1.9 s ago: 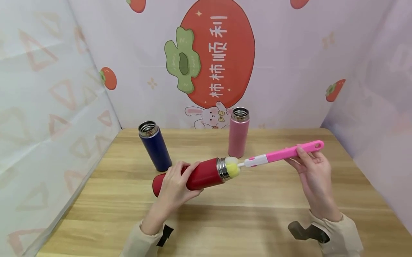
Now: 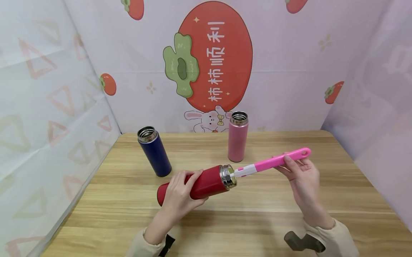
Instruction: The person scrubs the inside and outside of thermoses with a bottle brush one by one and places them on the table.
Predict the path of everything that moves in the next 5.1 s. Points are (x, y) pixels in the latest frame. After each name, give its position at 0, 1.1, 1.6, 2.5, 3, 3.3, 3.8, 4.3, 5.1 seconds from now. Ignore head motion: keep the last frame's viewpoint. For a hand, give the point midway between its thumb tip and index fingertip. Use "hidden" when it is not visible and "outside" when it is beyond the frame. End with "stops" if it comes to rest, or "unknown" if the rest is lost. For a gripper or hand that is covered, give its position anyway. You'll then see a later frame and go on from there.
pink-handled yellow sponge bottle brush: (251, 169) (274, 163) (269, 165) (240, 178) (239, 178) (242, 175) (255, 170) (265, 166) (275, 163)
right hand: (289, 158) (317, 150) (309, 152) (265, 171) (264, 171) (277, 165) (291, 158) (303, 153) (314, 149)

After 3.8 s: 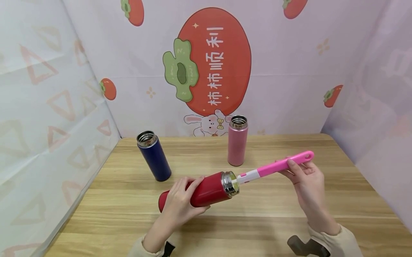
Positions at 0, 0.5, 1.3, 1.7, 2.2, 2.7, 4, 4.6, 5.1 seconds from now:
red thermos: (199, 192) (195, 191) (193, 189) (192, 189) (192, 189) (192, 190) (189, 189) stops
pink-handled yellow sponge bottle brush: (254, 174) (264, 170) (275, 167) (280, 166) (289, 163) (299, 158) (281, 167) (285, 170) (287, 165)
left hand: (207, 193) (204, 192) (202, 191) (202, 191) (200, 190) (200, 190) (198, 189) stops
right hand: (291, 161) (302, 157) (313, 153) (320, 153) (332, 152) (343, 150) (322, 152) (323, 152) (326, 151)

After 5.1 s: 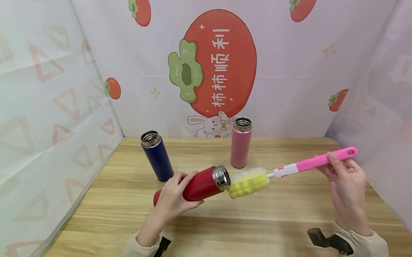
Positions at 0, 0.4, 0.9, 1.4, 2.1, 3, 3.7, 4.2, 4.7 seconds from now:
red thermos: (192, 188) (194, 187) (194, 185) (199, 189) (205, 194) (198, 188) stops
pink-handled yellow sponge bottle brush: (292, 168) (293, 163) (294, 163) (287, 164) (266, 162) (254, 191) (261, 164) (267, 146) (274, 142)
left hand: (200, 189) (201, 188) (195, 177) (192, 170) (197, 172) (187, 167) (192, 169) (190, 167) (196, 171)
right hand: (332, 155) (336, 155) (337, 154) (328, 155) (303, 159) (284, 168) (297, 154) (306, 141) (315, 137)

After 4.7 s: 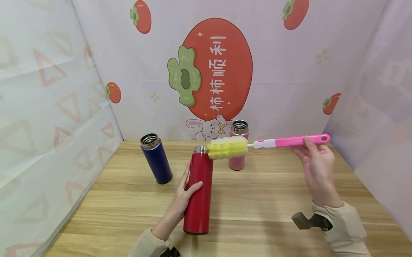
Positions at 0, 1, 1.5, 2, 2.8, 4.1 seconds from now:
red thermos: (199, 191) (204, 185) (203, 183) (203, 185) (204, 190) (208, 190)
pink-handled yellow sponge bottle brush: (269, 143) (259, 164) (254, 184) (257, 168) (261, 147) (271, 140)
right hand: (308, 138) (294, 148) (284, 159) (290, 150) (298, 134) (309, 130)

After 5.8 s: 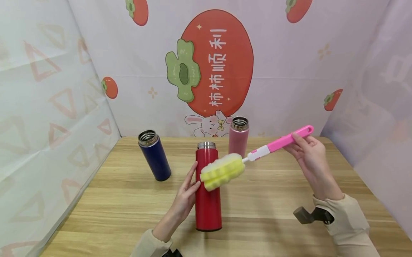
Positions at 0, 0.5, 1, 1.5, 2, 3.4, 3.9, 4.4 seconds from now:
pink-handled yellow sponge bottle brush: (260, 153) (263, 140) (268, 137) (274, 138) (273, 138) (256, 181) (263, 157) (266, 142)
right hand: (295, 135) (302, 128) (307, 128) (314, 129) (313, 129) (283, 150) (297, 137) (305, 130)

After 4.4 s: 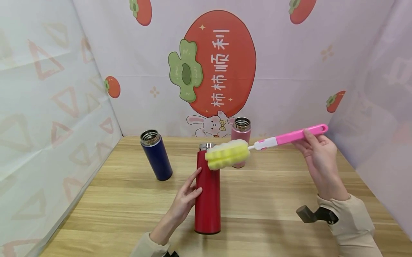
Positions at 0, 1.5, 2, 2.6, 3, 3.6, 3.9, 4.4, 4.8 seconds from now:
red thermos: (208, 189) (181, 164) (181, 164) (181, 162) (178, 161) (176, 164) (177, 165) (183, 162) (182, 159)
pink-handled yellow sponge bottle brush: (268, 143) (272, 171) (262, 175) (246, 181) (246, 185) (265, 177) (265, 174) (250, 178) (243, 183)
left hand: (202, 179) (172, 160) (172, 160) (172, 159) (171, 160) (169, 163) (168, 163) (175, 162) (176, 161)
right hand: (308, 132) (309, 154) (296, 158) (279, 164) (282, 167) (299, 161) (300, 161) (282, 162) (275, 168)

